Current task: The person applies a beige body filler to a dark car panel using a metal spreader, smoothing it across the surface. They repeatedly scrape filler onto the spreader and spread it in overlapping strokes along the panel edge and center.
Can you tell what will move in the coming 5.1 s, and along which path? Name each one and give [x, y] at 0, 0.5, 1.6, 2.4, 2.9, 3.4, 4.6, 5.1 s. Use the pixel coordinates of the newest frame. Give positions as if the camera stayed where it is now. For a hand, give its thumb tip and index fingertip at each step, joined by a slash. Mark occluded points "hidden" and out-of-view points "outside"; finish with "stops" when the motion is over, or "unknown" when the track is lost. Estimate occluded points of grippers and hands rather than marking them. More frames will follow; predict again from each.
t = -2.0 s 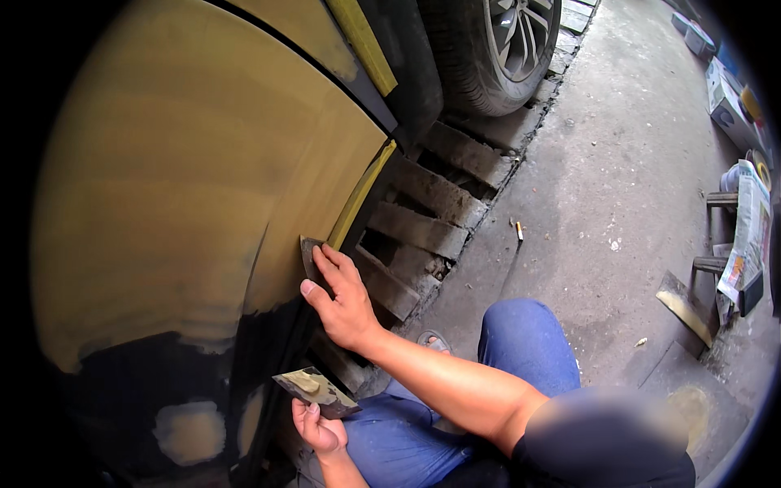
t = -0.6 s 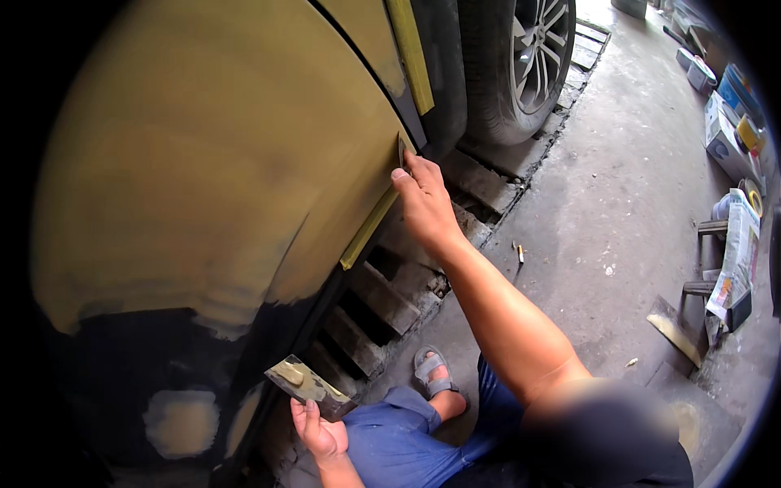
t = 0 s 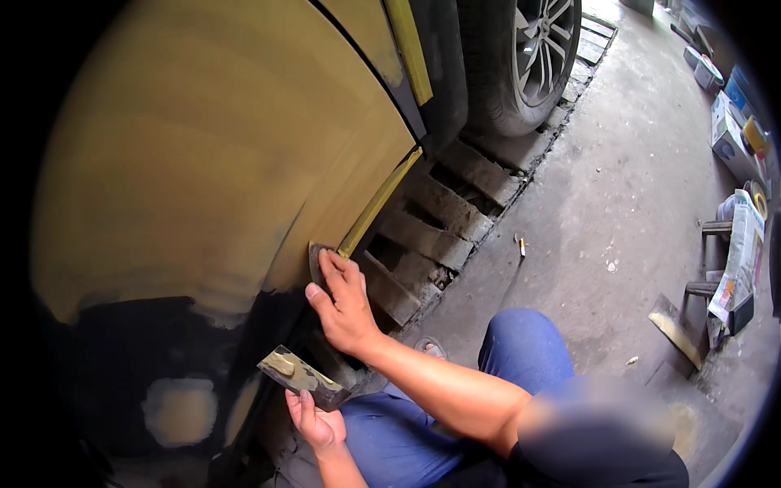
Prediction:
metal spreader: [318, 261] [354, 176] [394, 168] [364, 334] [366, 344] [360, 349] [317, 382] [317, 395]
metal plate with a blob of beige filler: [303, 377] [304, 380] [304, 377] [361, 370] [363, 376] [357, 378] [321, 410] [321, 421]
left hand: [304, 391]/[295, 371] [306, 393]/[297, 374] [306, 388]/[295, 367] [353, 379]/[348, 350] [355, 386]/[350, 360] [347, 385]/[342, 361] [321, 419]/[308, 396] [318, 429]/[308, 405]
right hand: [314, 291]/[324, 255] [347, 211]/[361, 180] [402, 132]/[383, 144] [377, 254]/[371, 248] [396, 182]/[405, 166] [382, 196]/[395, 181] [313, 319]/[320, 294] [336, 280]/[348, 255]

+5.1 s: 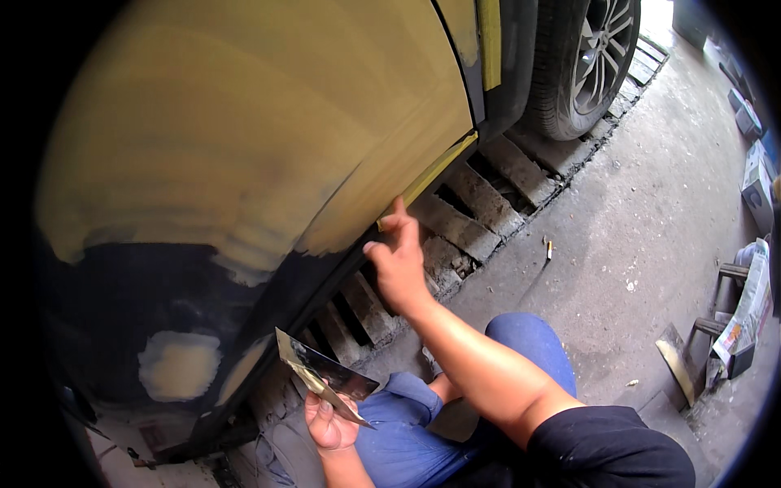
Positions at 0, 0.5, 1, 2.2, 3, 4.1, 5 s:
metal spreader: [327, 365] [336, 350] [340, 346] [336, 362] [339, 356] [341, 350] [324, 391]
metal plate with a blob of beige filler: [327, 393] [334, 380] [340, 377] [331, 387] [335, 381] [340, 377] [327, 416]
left hand: [322, 401]/[315, 375] [329, 390]/[321, 363] [333, 384]/[326, 356] [332, 399]/[323, 370] [334, 395]/[326, 364] [338, 392]/[333, 369] [324, 430]/[322, 411]
right hand: [370, 248]/[387, 224] [431, 186]/[430, 179] [370, 252]/[372, 182] [405, 119]/[454, 75] [327, 40]/outside [273, 4]/outside [239, 36]/outside

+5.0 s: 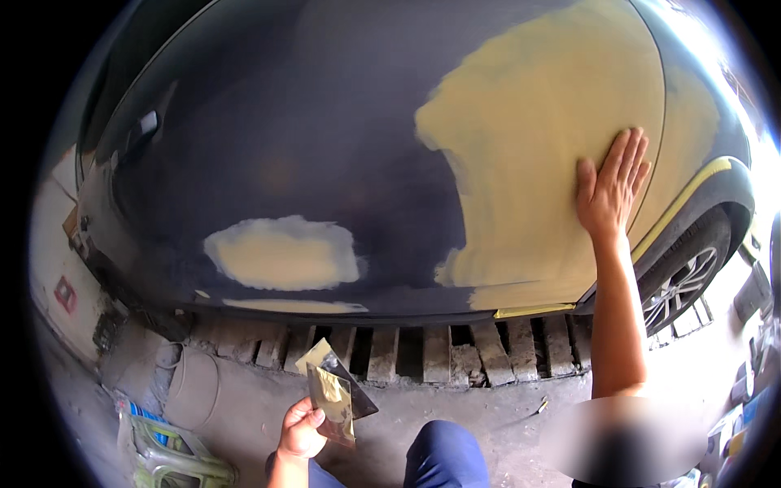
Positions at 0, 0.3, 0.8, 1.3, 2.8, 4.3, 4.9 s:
metal spreader: [350, 384] [333, 383] [307, 361] [261, 371] [247, 380] [259, 309] [224, 248]
metal plate with a blob of beige filler: [332, 404] [320, 402] [306, 391] [259, 396] [258, 380] [252, 362] [263, 392]
left hand: [319, 411]/[331, 396] [307, 411]/[320, 396] [289, 400]/[303, 388] [248, 403]/[257, 389] [248, 382]/[257, 372] [247, 363]/[253, 354] [257, 386]/[262, 383]
right hand: [566, 162]/[612, 127] [406, 173]/[437, 103] [416, 274]/[434, 232] [366, 274]/[389, 239] [251, 384]/[253, 363] [261, 334]/[255, 304] [232, 275]/[219, 243]

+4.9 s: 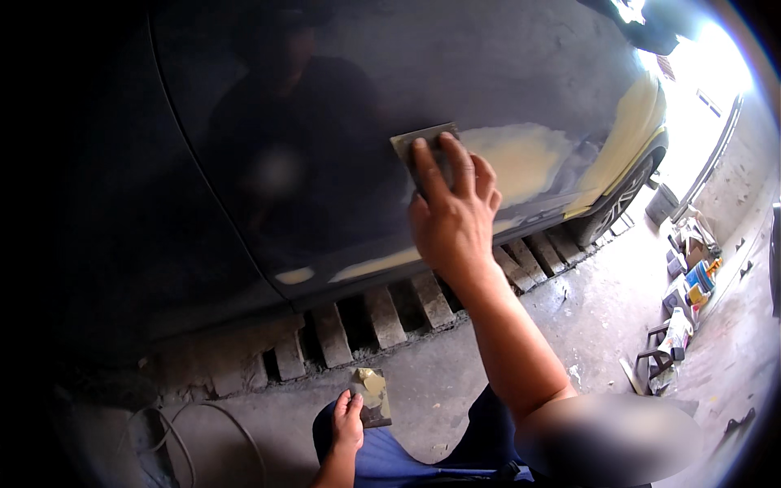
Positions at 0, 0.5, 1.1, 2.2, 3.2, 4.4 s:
metal spreader: [427, 155] [410, 159] [409, 177] [402, 233] [400, 205] [421, 239]
right hand: [427, 202]/[422, 147] [413, 203]/[405, 153] [413, 218]/[408, 164] [398, 271]/[392, 228] [401, 243]/[396, 197] [417, 271]/[414, 233]

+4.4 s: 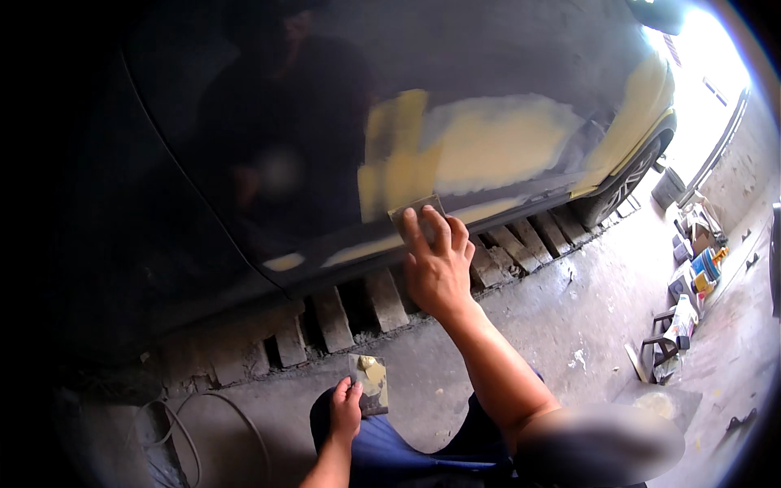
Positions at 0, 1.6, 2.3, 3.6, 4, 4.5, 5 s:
metal spreader: [417, 218] [410, 302] [443, 118] [432, 194] [433, 216] [495, 103] [491, 93]
metal plate with a blob of beige filler: [369, 383] [364, 298] [391, 388] stops
left hand: [357, 384]/[354, 376] [361, 335]/[360, 318] [378, 386]/[379, 382] stops
right hand: [414, 253]/[410, 213] [420, 337]/[410, 303] [439, 160]/[436, 114] [424, 228]/[426, 187] [426, 249]/[428, 212] [483, 141]/[492, 98] [483, 131]/[490, 88]

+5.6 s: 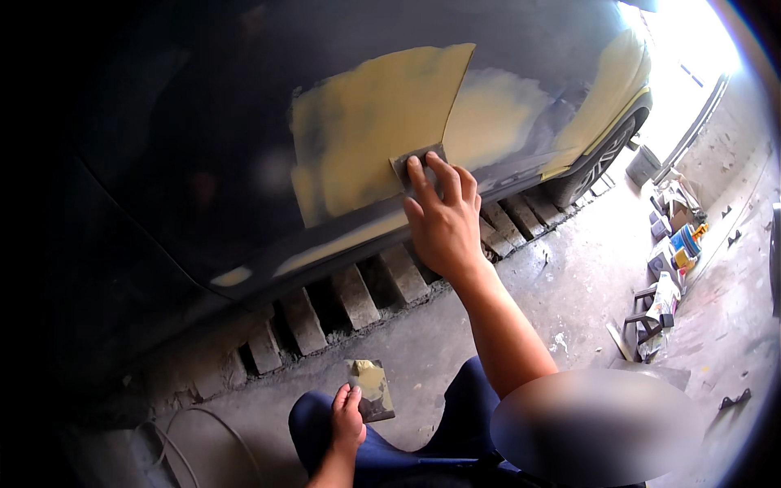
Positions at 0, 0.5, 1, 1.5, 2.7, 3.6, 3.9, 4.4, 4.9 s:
metal spreader: [420, 168] [415, 207] [400, 319] [433, 59] [403, 75] [447, 104] [398, 190] [460, 126] [422, 204]
metal plate with a blob of beige filler: [370, 389] [364, 382] [331, 317] [351, 375] [351, 383] stops
left hand: [356, 389]/[359, 383] [353, 385]/[352, 374] [316, 330]/[311, 302] [339, 379]/[337, 363] [341, 385]/[337, 375] stops
right hand: [411, 205]/[413, 162] [410, 244]/[410, 206] [409, 357]/[390, 333] [419, 110]/[434, 53] [391, 122]/[407, 61] [427, 155]/[440, 99] [389, 225]/[390, 180] [441, 168]/[453, 118] [414, 237]/[416, 195]

